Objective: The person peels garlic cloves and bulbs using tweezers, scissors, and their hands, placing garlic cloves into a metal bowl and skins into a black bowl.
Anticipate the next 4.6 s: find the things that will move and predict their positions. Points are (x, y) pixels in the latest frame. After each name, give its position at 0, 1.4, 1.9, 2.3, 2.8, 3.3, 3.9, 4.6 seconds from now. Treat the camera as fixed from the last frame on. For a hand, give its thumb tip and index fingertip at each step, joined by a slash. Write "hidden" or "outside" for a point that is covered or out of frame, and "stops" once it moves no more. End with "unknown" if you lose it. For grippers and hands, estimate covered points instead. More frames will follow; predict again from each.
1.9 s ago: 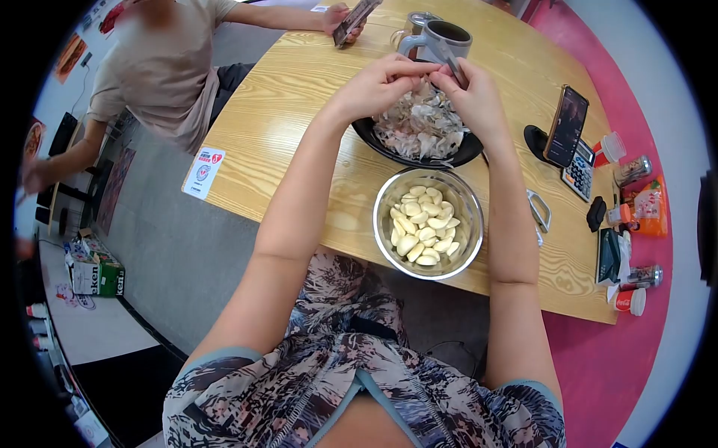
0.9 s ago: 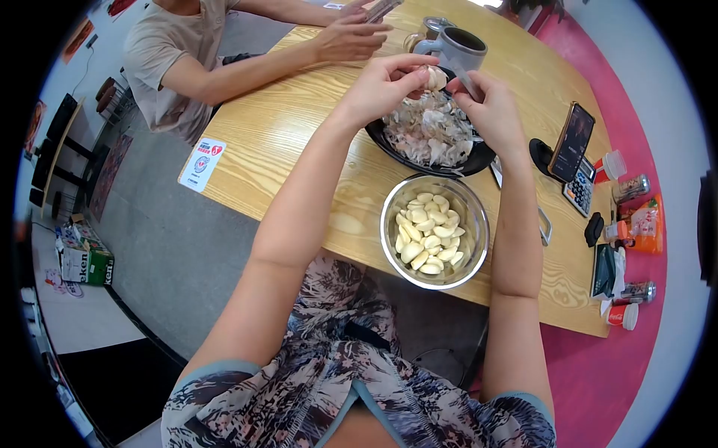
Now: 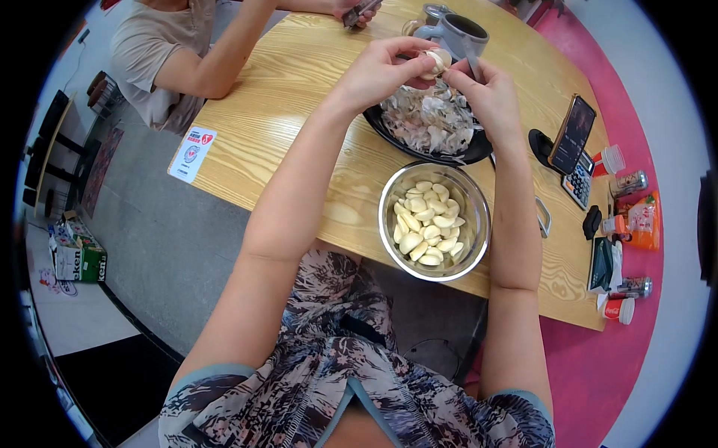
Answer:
partial garlic bulb: (436, 62) (417, 39) (419, 42) (419, 48) (426, 50) (444, 62) (451, 65) (439, 67)
metal tweezers: (473, 65) (444, 115) (484, 79) (486, 71) (505, 198) (498, 229) stops
left hand: (434, 61)/(438, 54) (409, 32)/(417, 35) (410, 36)/(418, 36) (416, 44)/(426, 40) (420, 44)/(429, 44) (438, 56)/(447, 54) (441, 58)/(452, 51) (439, 52)/(451, 55)
right hand: (448, 71)/(452, 77) (453, 129)/(458, 118) (472, 96)/(480, 90) (465, 95)/(477, 79) (502, 208)/(509, 205) (520, 168)/(520, 166) (465, 63)/(456, 63) (448, 63)/(446, 64)

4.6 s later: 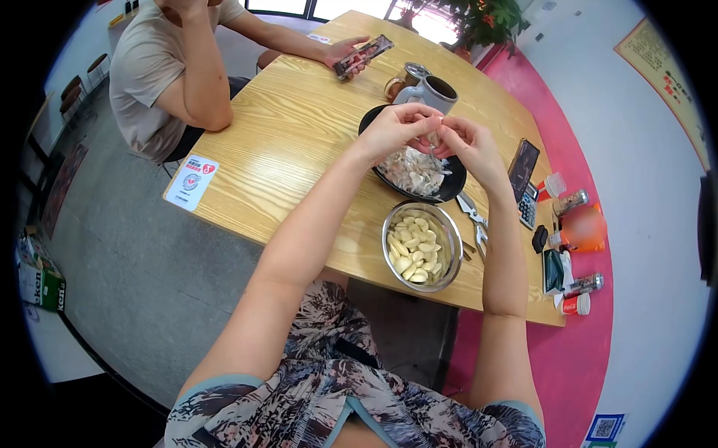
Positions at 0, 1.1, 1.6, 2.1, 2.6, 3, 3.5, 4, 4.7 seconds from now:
partial garlic bulb: (433, 130) (435, 131) (433, 134) (434, 122) (434, 127) (433, 131) (436, 135) (435, 128) (451, 137)
silver kitchen scissors: (477, 222) (477, 222) (477, 222) (477, 222) (477, 222) (477, 222) (492, 224) (498, 223) (507, 137)
unpeeled garlic clove: hidden hidden hidden (450, 136) (469, 155) (468, 210) (459, 220) stops
left hand: (437, 120)/(441, 120) (441, 145)/(445, 126) (439, 146)/(443, 125) (435, 129)/(443, 108) (436, 132)/(445, 113) (437, 129)/(440, 120) (436, 135)/(443, 127) (436, 127)/(440, 122) (447, 138)/(447, 135)
right hand: (442, 128)/(436, 126) (445, 130)/(433, 132) (437, 137)/(424, 137) (453, 130)/(439, 125) (473, 151)/(467, 145) (469, 207)/(470, 205) (488, 239)/(494, 230) (491, 242)/(503, 235) (450, 145)/(468, 136)

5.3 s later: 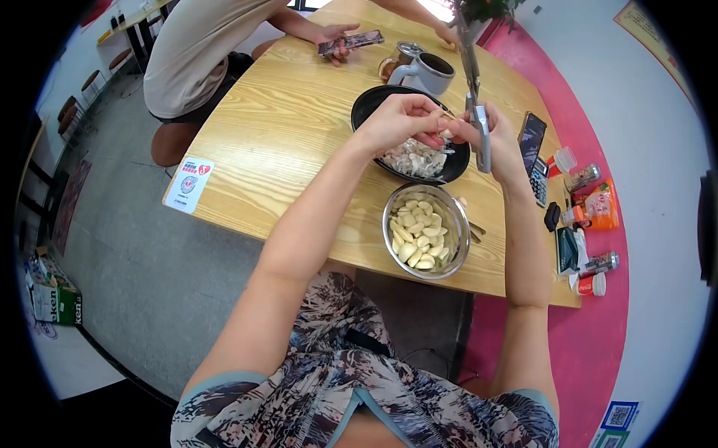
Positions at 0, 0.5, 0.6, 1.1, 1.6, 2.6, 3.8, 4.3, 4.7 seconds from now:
partial garlic bulb: (445, 123) (439, 115) (437, 113) (439, 112) (429, 97) (426, 100) (430, 111) (422, 105) (422, 105)
silver kitchen scissors: (476, 103) (473, 104) (479, 105) (482, 112) (465, 123) (464, 128) (474, 136) (505, 154) (493, 203)
left hand: (445, 121)/(445, 120) (438, 116)/(437, 109) (437, 115)/(436, 107) (440, 111)/(440, 105) (427, 103)/(435, 91) (426, 102)/(433, 91) (428, 103)/(434, 106) (422, 103)/(427, 99) (422, 107)/(424, 98)
right hand: (453, 126)/(464, 115) (453, 125)/(468, 118) (456, 123)/(468, 118) (460, 130)/(474, 129) (455, 157)/(495, 135) (451, 159)/(488, 146) (462, 157)/(490, 159) (493, 179)/(512, 182) (494, 219)/(504, 216)

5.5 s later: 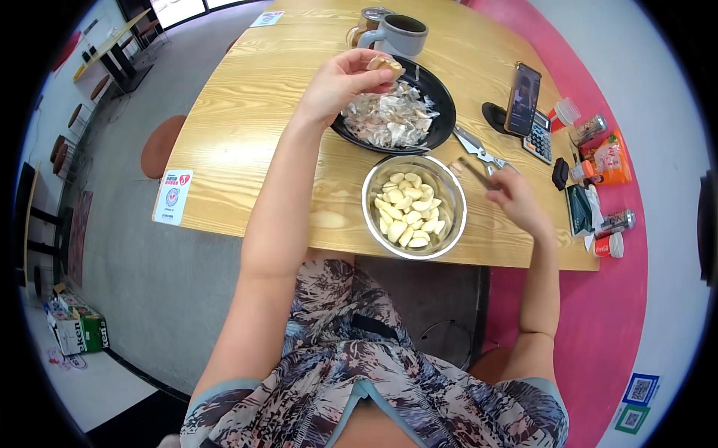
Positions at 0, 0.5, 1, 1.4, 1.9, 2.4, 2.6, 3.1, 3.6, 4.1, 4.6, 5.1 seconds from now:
partial garlic bulb: (386, 68) (380, 64) (380, 66) (370, 75) (364, 69) (354, 63) (356, 63) (352, 61) (344, 59) (366, 66) (355, 60) (358, 61)
metal tweezers: (477, 175) (440, 80) (439, 75) (441, 68) (435, 55) (432, 40) (429, 42) (438, 46) (439, 45) (447, 40) (458, 41) (454, 38)
small garlic clove: hidden hidden hidden hidden (400, 69) (386, 59) (387, 59) (388, 63) (376, 48) (397, 59) (386, 48) (389, 49)
left hand: (390, 72)/(391, 61) (384, 68)/(386, 59) (383, 70)/(384, 61) (399, 83)/(397, 81) (397, 72)/(395, 67) (388, 58)/(394, 50) (390, 60)/(395, 54) (387, 58)/(392, 56) (376, 50)/(380, 44) (398, 66)/(397, 54) (391, 53)/(391, 43) (394, 58)/(391, 47)
right hand: (489, 194)/(492, 184) (431, 105)/(432, 97) (427, 98)/(428, 93) (427, 87)/(424, 78) (415, 72)/(416, 57) (411, 53)/(413, 40) (409, 55)/(409, 44) (416, 59)/(417, 47) (416, 66)/(417, 57) (422, 54)/(423, 43) (439, 46)/(439, 41) (423, 51)/(426, 38)

